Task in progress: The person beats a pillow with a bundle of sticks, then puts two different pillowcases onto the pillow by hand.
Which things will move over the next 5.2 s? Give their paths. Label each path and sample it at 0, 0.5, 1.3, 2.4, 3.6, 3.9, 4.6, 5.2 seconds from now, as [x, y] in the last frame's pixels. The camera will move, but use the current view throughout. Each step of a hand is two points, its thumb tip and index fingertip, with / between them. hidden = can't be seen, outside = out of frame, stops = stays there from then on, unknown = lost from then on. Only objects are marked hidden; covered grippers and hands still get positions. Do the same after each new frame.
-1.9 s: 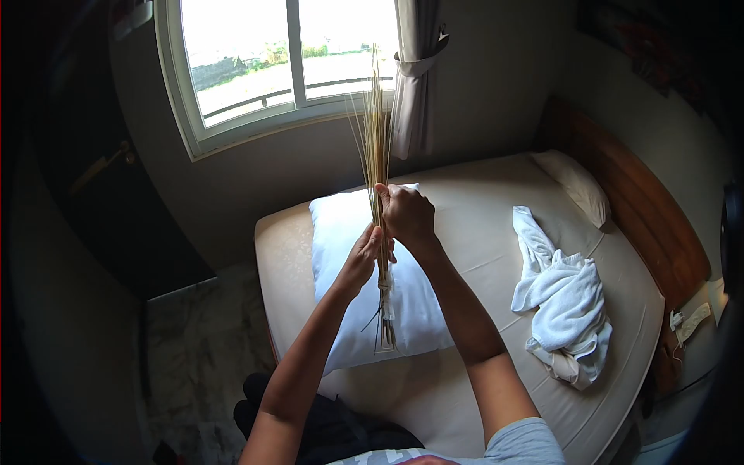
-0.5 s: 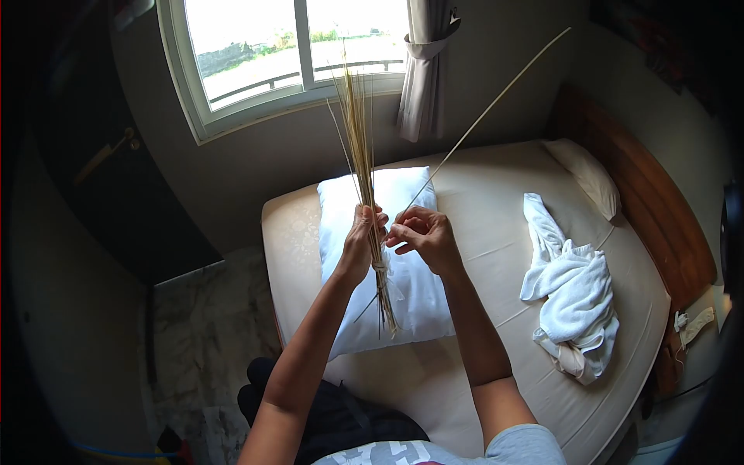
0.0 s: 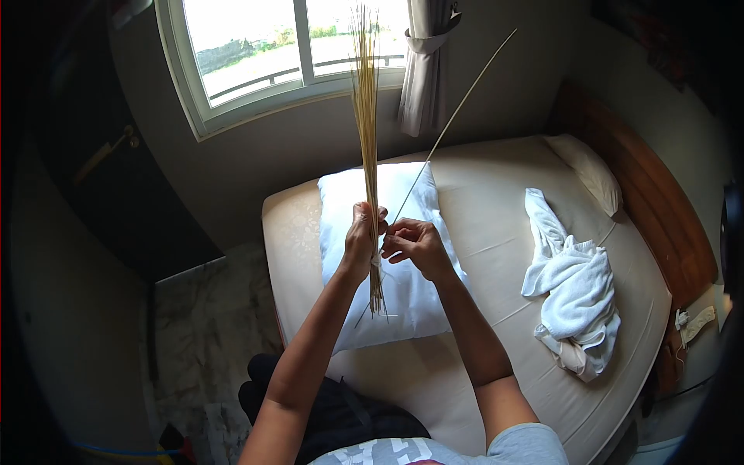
bundle of thin sticks: [371, 180] [367, 180] [378, 186] [631, 186] [470, 188] [628, 151] [401, 263] [379, 290]
left hand: [361, 201]/[377, 213] [376, 204]/[380, 207] [391, 213]/[386, 216] [368, 280]/[353, 255] [331, 338]/[328, 343] [316, 322]/[315, 331] [324, 331]/[322, 334] [320, 334]/[320, 338]
right hand: [387, 235]/[385, 236] [400, 223]/[398, 222] [406, 215]/[411, 217] [623, 190]/[606, 183] [480, 239]/[471, 220] [596, 186]/[580, 175] [451, 297]/[455, 301] [443, 338]/[448, 339]

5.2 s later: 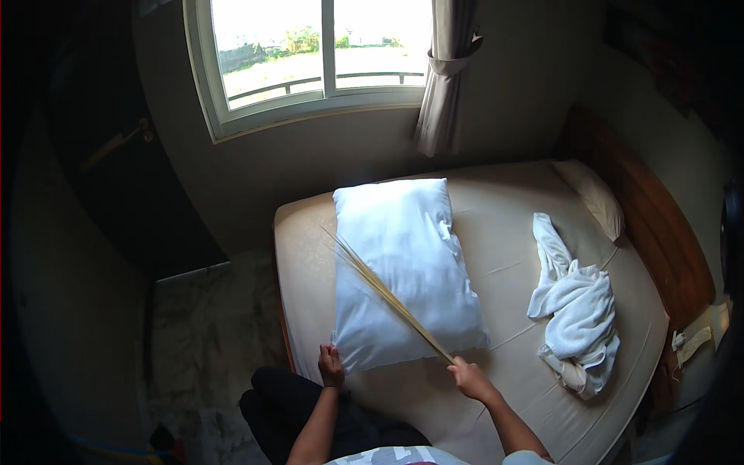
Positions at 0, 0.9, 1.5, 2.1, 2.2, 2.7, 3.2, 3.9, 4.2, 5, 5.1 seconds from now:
bundle of thin sticks: [398, 307] [416, 277] [504, 215] [641, 285] [626, 307] [555, 213] [424, 268] [544, 217] [418, 272] [579, 258] [564, 255]
white pillow: [402, 272] [402, 271] [402, 271] [402, 271] [402, 271] [402, 271] [402, 271] [402, 271] [402, 271] [404, 271] [403, 247]
left hand: [334, 348]/[332, 351] [389, 318]/[372, 296] unknown
right hand: [458, 356]/[462, 357] [470, 314]/[475, 317] [525, 284]/[525, 289] [589, 311]/[576, 312] [566, 286]/[557, 285] [519, 261]/[516, 263] [481, 301]/[483, 304] [525, 312]/[523, 316] [462, 319]/[469, 320] [554, 327]/[550, 332] [544, 345]/[544, 350]

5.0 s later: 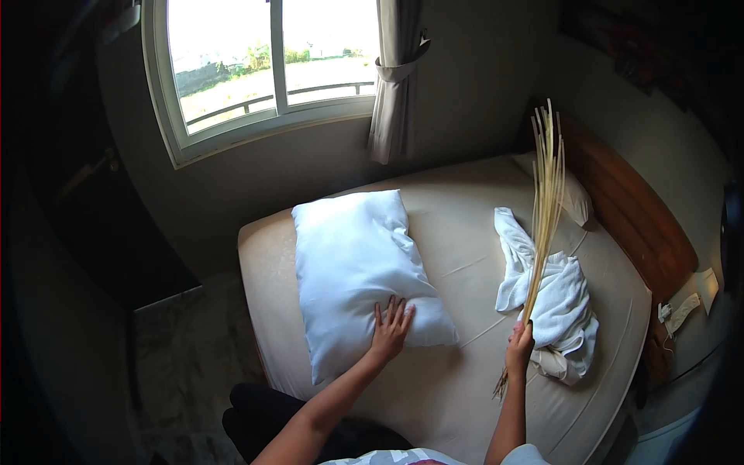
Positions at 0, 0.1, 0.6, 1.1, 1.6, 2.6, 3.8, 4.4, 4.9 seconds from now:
bundle of thin sticks: [539, 250] [522, 249] [522, 248] [514, 181] [393, 258] [368, 346] [579, 289] [231, 261] [257, 325]
white pillow: [363, 281] [358, 258] [338, 215] [368, 279] [362, 283] [368, 275] stops
left hand: [399, 328]/[412, 306] [390, 271]/[393, 251] [313, 278]/[285, 267] [323, 347]/[314, 351] [335, 374]/[330, 381] [265, 338]/[254, 330] [366, 373]/[358, 344] [226, 346]/[215, 337] [208, 360]/[202, 357]
right hand: [520, 323]/[517, 328] [511, 343]/[512, 347] [516, 313]/[510, 317] [494, 258]/[492, 257] [449, 262]/[453, 263] [425, 384]/[433, 381] [517, 304]/[510, 304] [241, 310]/[238, 308] [258, 340]/[260, 327]

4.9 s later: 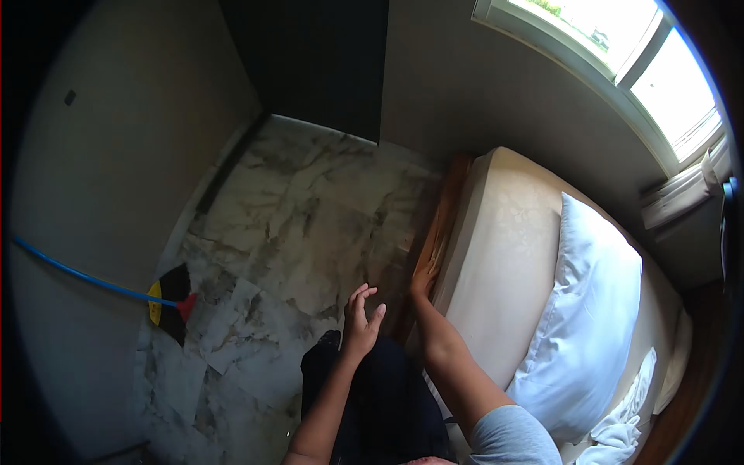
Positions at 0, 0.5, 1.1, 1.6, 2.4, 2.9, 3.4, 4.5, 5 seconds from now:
white pillow: [584, 323] [584, 323] [586, 354] [583, 371] [602, 451] stops
white pillowcase: hidden hidden hidden outside [628, 432] [640, 353] [623, 350] [572, 368] [520, 302]
left hand: [384, 307]/[374, 290] [399, 311]/[392, 295] [531, 408]/[543, 381] [512, 407]/[535, 375] [641, 416]/[654, 409] [628, 253]/[642, 250] [652, 279]/[662, 274] [635, 15]/[640, 44] [606, 27]/[511, 16]
right hand: [421, 272]/[433, 261] [407, 270]/[430, 251] [591, 460]/[605, 456] outside outside/[642, 444] [649, 438]/[644, 440] [591, 441]/[607, 434] [554, 391]/[562, 371] [627, 247]/[606, 203]

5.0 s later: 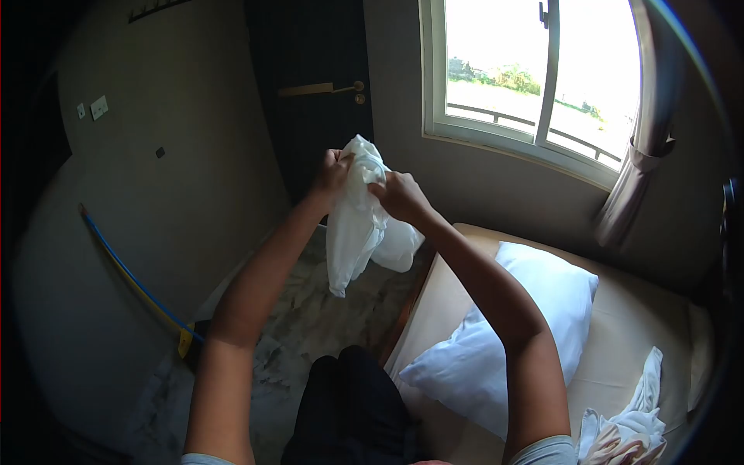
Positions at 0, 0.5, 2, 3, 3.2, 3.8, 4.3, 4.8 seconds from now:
white pillow: [502, 335] [502, 335] [502, 335] [421, 373] [392, 395] [384, 395] [380, 395] [379, 387]
white pillowcase: [363, 221] [387, 276] [360, 264] [350, 269] [369, 259] [340, 308] [293, 360] [299, 361]
left hand: [350, 152]/[347, 156] [369, 215]/[373, 195] [295, 206]/[304, 211] [362, 227]/[352, 236] [367, 234]/[360, 255] [322, 326]/[314, 338] [285, 437]/[278, 435] [290, 440]/[281, 436]
right hand: [371, 188]/[380, 187] [405, 206]/[401, 194] [514, 264]/[525, 243] [519, 312]/[517, 311] [448, 331]/[443, 330] [436, 328]/[431, 335] [404, 327]/[405, 315] [348, 303]/[344, 300]

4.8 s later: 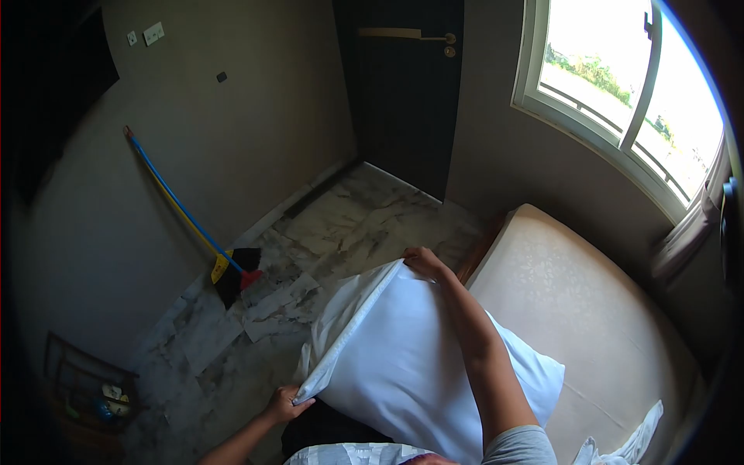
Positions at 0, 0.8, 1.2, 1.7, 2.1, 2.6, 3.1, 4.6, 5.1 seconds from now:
white pillow: [418, 360] [459, 367] [550, 389] [542, 383] [561, 380] [557, 382] [551, 387] [488, 394] [465, 396]
white pillowcase: [344, 316] [437, 287] [559, 303] [519, 282] [529, 273] [519, 280] [523, 288] [485, 274] [432, 284]
left hand: [314, 400]/[306, 394] [352, 341]/[343, 339] [498, 303]/[498, 299] [467, 302]/[466, 296] [485, 277]/[486, 271] [494, 327]/[493, 318] [495, 323]/[490, 317] [483, 301]/[472, 291] [443, 295]/[430, 294]
right hand: [407, 263]/[403, 259] [526, 309]/[532, 309] [629, 358]/[626, 360] [531, 339]/[540, 323] [544, 330]/[549, 313] [525, 344]/[530, 322] [507, 355]/[526, 331] [497, 338]/[507, 313] [480, 411]/[487, 357]

